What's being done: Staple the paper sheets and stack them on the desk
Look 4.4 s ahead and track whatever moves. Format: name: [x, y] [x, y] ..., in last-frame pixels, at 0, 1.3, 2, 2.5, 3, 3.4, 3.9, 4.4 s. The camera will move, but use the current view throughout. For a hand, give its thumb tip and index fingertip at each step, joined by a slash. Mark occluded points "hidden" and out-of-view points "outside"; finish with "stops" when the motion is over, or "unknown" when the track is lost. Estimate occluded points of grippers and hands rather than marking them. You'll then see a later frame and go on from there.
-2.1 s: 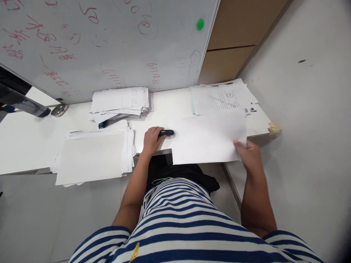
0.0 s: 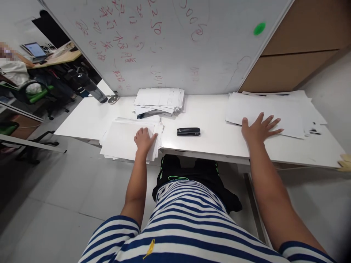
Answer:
off-white paper sheets: [126, 140] [126, 140] [126, 140] [126, 140] [132, 141] [136, 141] [196, 129] [199, 130]
left hand: [156, 134]/[148, 128] [153, 131]/[150, 124] [153, 131]/[152, 125] [153, 131]/[152, 125] [154, 131]/[152, 126] [155, 126]/[153, 126] [178, 120]/[162, 94] [175, 132]/[173, 129]
right hand: [246, 119]/[264, 113] [247, 119]/[261, 115] [247, 119]/[261, 115] [247, 119]/[260, 116] [248, 120]/[261, 116] [238, 120]/[248, 112] [224, 127]/[218, 124] [223, 143]/[221, 141]

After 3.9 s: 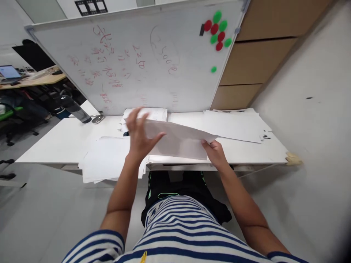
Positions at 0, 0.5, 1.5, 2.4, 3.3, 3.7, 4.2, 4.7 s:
off-white paper sheets: [177, 140] [181, 143] [214, 164] [203, 164] [201, 164] [202, 163] [214, 161] [219, 159]
left hand: [163, 135]/[148, 115] [162, 147]/[160, 144] [178, 146]/[175, 139] [179, 143]/[178, 140] [188, 139]/[186, 135] [179, 131]/[181, 130] [179, 146]/[175, 143] [179, 146]/[175, 143]
right hand: [202, 139]/[197, 137] [204, 152]/[202, 152] [239, 181]/[239, 180] [228, 173]/[227, 174] [227, 185]/[228, 189] [229, 179]/[228, 185] [245, 174]/[245, 180] [249, 176]/[250, 182]

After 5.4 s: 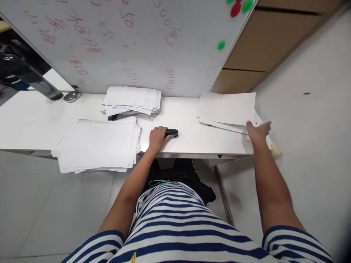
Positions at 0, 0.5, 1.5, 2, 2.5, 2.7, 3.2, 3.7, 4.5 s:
paper sheets with round stamp: [98, 145] [98, 145] [98, 145] [98, 145] [98, 145] [96, 144] [142, 149] [165, 141] [177, 132]
left hand: [172, 135]/[167, 130] [172, 135]/[167, 130] [172, 135]/[167, 129] [135, 134]/[124, 128] unknown
right hand: [248, 123]/[260, 121] [207, 127]/[211, 122] [207, 127]/[211, 122] [206, 127]/[217, 120] [207, 127]/[217, 121] [207, 128]/[217, 121] [192, 137]/[197, 122] [194, 144]/[193, 141] [200, 140]/[199, 137]

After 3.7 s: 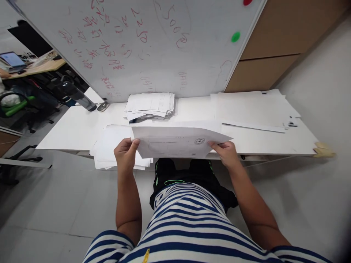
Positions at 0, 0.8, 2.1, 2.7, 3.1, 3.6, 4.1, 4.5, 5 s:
paper sheets with round stamp: [178, 141] [190, 131] [210, 138] [228, 154] [224, 156] [211, 155] [211, 157] [211, 156] [214, 152]
left hand: [137, 140]/[135, 142] [164, 137]/[157, 136] [176, 139]/[175, 136] [186, 135]/[183, 131] [187, 136]/[183, 131] [187, 137]/[184, 131] [194, 119]/[193, 119] [197, 125]/[194, 120] [188, 133]/[187, 128]
right hand: [208, 143]/[207, 140] [215, 138]/[215, 136] [227, 152]/[225, 152] [252, 176]/[251, 174] [252, 174]/[250, 172] [238, 172]/[235, 169] [239, 171]/[236, 169] [238, 169]/[235, 168] [240, 168]/[238, 166]

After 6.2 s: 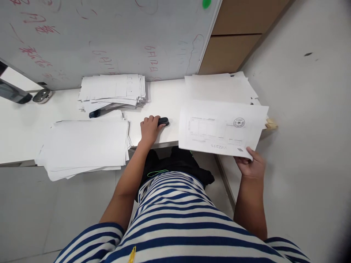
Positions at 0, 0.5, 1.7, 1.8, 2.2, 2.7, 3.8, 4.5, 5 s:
paper sheets with round stamp: [221, 129] [210, 92] [206, 91] stops
paper sheets with printed table: [86, 145] [86, 145] [86, 145] [86, 145] [84, 146] [133, 146] [183, 121] [181, 123] [187, 124]
left hand: [163, 125]/[159, 118] [163, 125]/[158, 119] [126, 132]/[110, 127] [125, 132]/[114, 130] [115, 133]/[117, 132] [126, 133]/[128, 132] [157, 133]/[154, 129] [151, 130]/[148, 129] [158, 131]/[154, 129]
right hand: [245, 147]/[248, 151] [239, 95]/[252, 88] [201, 108]/[214, 99] [201, 107]/[214, 99] [201, 107]/[214, 99] [199, 106]/[210, 97] [207, 128]/[207, 127] [204, 134]/[204, 130] [204, 136]/[201, 137]

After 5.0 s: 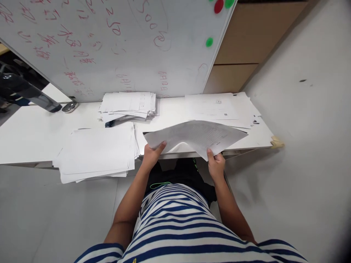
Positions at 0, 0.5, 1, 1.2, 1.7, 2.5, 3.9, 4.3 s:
paper sheets with printed table: [193, 137] [211, 150] [199, 150] [193, 153] [199, 147] [199, 142] [197, 149] [198, 147]
left hand: [166, 141]/[162, 139] [168, 135]/[165, 129] [169, 137]/[166, 132] [169, 138]/[168, 131] [179, 120]/[174, 118] [181, 124]/[177, 118] [180, 123]/[176, 124] [174, 118]/[174, 120]
right hand: [209, 149]/[207, 150] [234, 165]/[233, 163] [223, 162]/[223, 160] [218, 161]/[217, 158] [220, 140]/[217, 140] [211, 135]/[210, 136] stops

